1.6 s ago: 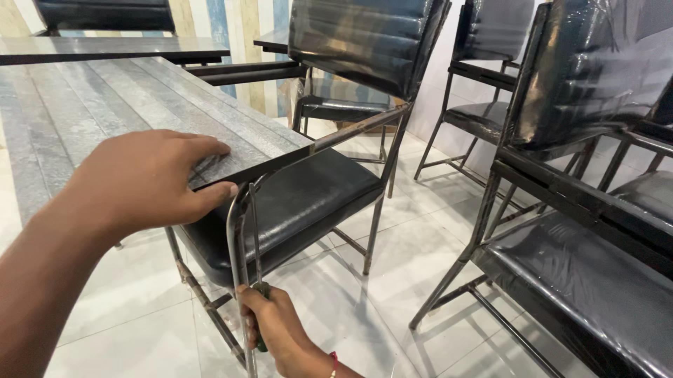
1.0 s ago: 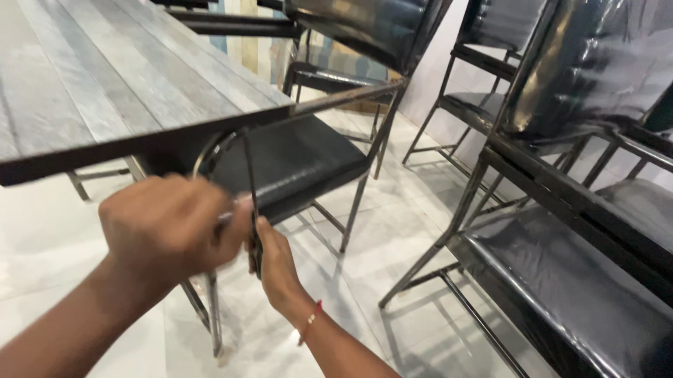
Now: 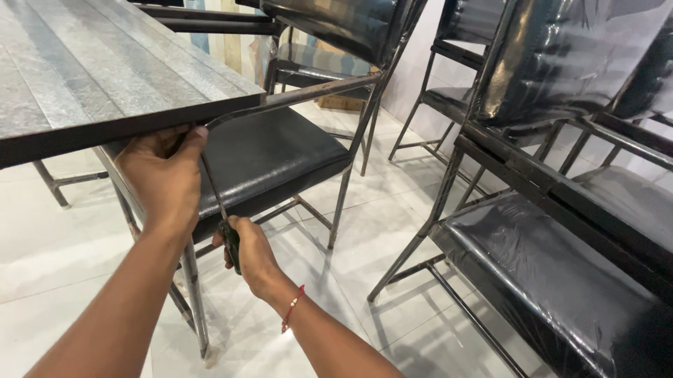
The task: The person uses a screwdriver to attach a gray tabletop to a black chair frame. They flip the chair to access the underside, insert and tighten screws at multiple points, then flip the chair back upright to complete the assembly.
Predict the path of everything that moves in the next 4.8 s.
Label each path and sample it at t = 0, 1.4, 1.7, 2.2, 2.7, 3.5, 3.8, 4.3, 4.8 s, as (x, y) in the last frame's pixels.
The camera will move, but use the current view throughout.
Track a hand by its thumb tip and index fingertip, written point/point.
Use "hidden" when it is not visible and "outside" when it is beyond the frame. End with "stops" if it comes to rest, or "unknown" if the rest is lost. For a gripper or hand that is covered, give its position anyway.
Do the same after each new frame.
green-handled screwdriver: (221, 208) (220, 210) (223, 208) (229, 208) (220, 205) (227, 203) (235, 201) (233, 208) (232, 205)
gray striped tabletop: (89, 71) (69, 56) (62, 60) (81, 55) (111, 52) (125, 68) (122, 74) (129, 70) (116, 57)
left hand: (201, 131)/(194, 125) (189, 127)/(190, 137) (198, 130)/(195, 135) (199, 133)/(195, 135) (195, 128)/(193, 127) (184, 123)/(188, 120) (186, 124)/(189, 121) stops
right hand: (236, 217)/(217, 242) (205, 235)/(213, 246) (217, 228)/(222, 241) (220, 224)/(240, 219) (215, 228)/(232, 222) (222, 233)/(239, 229) (250, 219)/(244, 216) (245, 222)/(229, 243) (233, 225)/(239, 243)

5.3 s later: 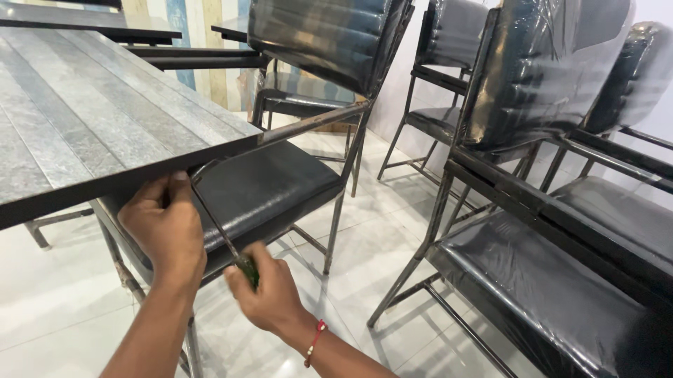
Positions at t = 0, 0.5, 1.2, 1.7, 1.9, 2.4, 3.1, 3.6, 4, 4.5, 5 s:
green-handled screwdriver: (229, 245) (225, 246) (229, 251) (232, 247) (228, 253) (231, 256) (227, 257) (223, 254) (227, 252) (219, 256) (219, 257)
gray striped tabletop: (84, 110) (82, 112) (81, 116) (70, 119) (64, 120) (68, 128) (61, 125) (54, 120) (70, 117) (118, 117) (140, 121)
left hand: (183, 173)/(190, 179) (184, 174)/(193, 184) (187, 176)/(197, 187) (184, 179)/(189, 180) (183, 179)/(187, 181) (186, 181)/(188, 180) (189, 184)/(188, 183) (195, 179)/(193, 181) (198, 176)/(197, 183) (191, 179)/(195, 179) (192, 177)/(190, 177)
right hand: (230, 272)/(244, 271) (227, 269)/(234, 280) (240, 265)/(226, 278) (242, 262)/(232, 277) (241, 265)/(226, 280) (220, 279)/(226, 290) (233, 278)/(233, 292) (230, 271)/(230, 285) (231, 269)/(231, 280) (222, 274)/(217, 286) (206, 279)/(226, 274)

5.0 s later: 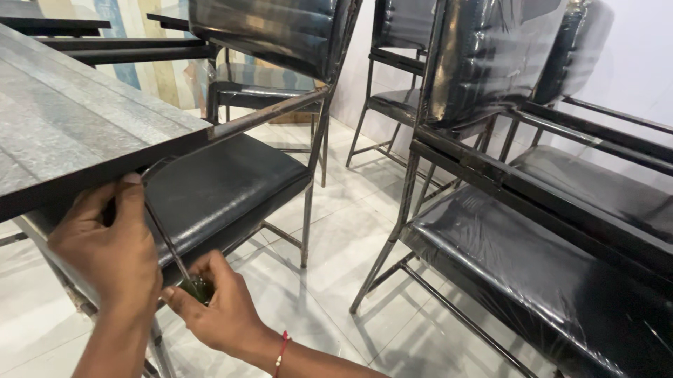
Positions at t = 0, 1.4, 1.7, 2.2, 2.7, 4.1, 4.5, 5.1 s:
green-handled screwdriver: (179, 264) (173, 259) (171, 263) (170, 256) (182, 251) (73, 175) (91, 157) (106, 154)
gray striped tabletop: (58, 116) (98, 118) (92, 117) (90, 113) (70, 120) outside outside outside
left hand: (134, 178)/(131, 177) (117, 174)/(121, 173) (119, 173)/(123, 175) (111, 174)/(118, 174) (104, 173)/(112, 180) (105, 195)/(66, 180) (91, 197)/(57, 184) outside
right hand: (165, 289)/(188, 281) (187, 271)/(185, 283) (170, 293)/(194, 278) (181, 274)/(168, 286) (186, 280)/(211, 263) (156, 178)/(115, 147) (136, 181)/(106, 148) (126, 184)/(119, 157)

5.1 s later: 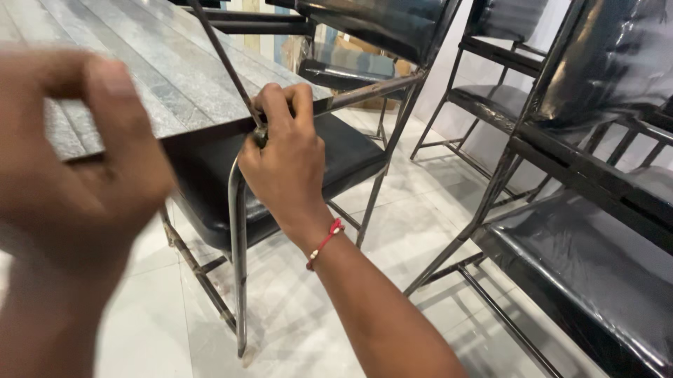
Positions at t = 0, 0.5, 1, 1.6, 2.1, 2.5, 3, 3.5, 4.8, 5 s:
green-handled screwdriver: (247, 102) (236, 91) (256, 91) (324, 61) (348, 52) (308, 38) (316, 48) (256, 46) (310, 102) (316, 132)
gray striped tabletop: (147, 73) (128, 49) (124, 66) (137, 60) (132, 52) (144, 46) (171, 62) (108, 16) outside outside
left hand: (152, 106)/(123, 109) (137, 101)/(119, 106) (118, 96)/(93, 107) (139, 95)/(120, 93) (216, 97)/(177, 108) (240, 107)/(212, 108) (236, 92)/(194, 72) (131, 69)/outside (162, 97)/(74, 77) (273, 103)/(243, 67)
right hand: (256, 132)/(259, 107) (241, 116)/(242, 76) (257, 118)/(256, 92) (306, 69)/(298, 69) (333, 63)/(320, 64) (323, 66)/(327, 52) (337, 69)/(342, 69) (285, 54)/(274, 34) (280, 102)/(341, 66) (291, 129)/(359, 105)

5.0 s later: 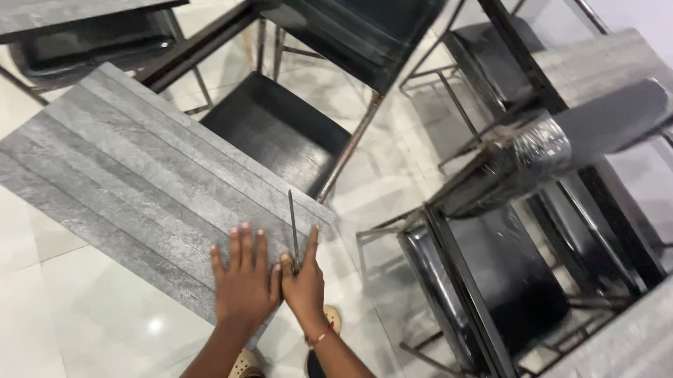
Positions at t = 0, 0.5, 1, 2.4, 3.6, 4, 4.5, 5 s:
green-handled screwdriver: (296, 255) (300, 237) (302, 212) outside outside outside outside outside
gray striped tabletop: (158, 189) (174, 191) (153, 186) outside outside outside outside outside
left hand: (276, 262)/(258, 227) (291, 286)/(289, 227) (226, 305)/(253, 235) outside outside outside outside outside
right hand: (283, 257)/(320, 227) (290, 251)/(324, 206) (274, 213)/(298, 195) outside outside outside outside outside

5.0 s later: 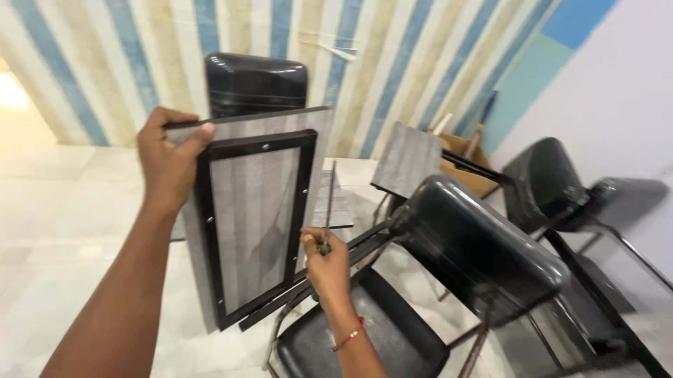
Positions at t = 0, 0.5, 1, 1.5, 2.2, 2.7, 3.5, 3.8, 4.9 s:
green-handled screwdriver: (326, 233) (277, 244) (255, 207) (245, 187) (256, 184) (294, 222) (288, 224) (289, 228) (303, 206)
gray striped tabletop: (252, 215) (259, 217) (229, 191) (229, 184) (254, 208) (250, 203) (247, 199) (248, 197) (237, 199)
left hand: (210, 127)/(194, 123) (225, 131)/(212, 127) (233, 162)/(216, 134) (228, 156)/(206, 126) (242, 161)/(227, 133) (254, 157)/(254, 116) (262, 155)/(259, 121) (261, 154)/(259, 122) (259, 160)/(266, 140)
right hand: (304, 234)/(300, 231) (249, 245)/(246, 248) (225, 197)/(235, 198) (215, 189)/(226, 192) (248, 195)/(242, 193) (290, 235)/(289, 216) (286, 236)/(283, 222) (287, 232)/(279, 220) (303, 203)/(293, 204)

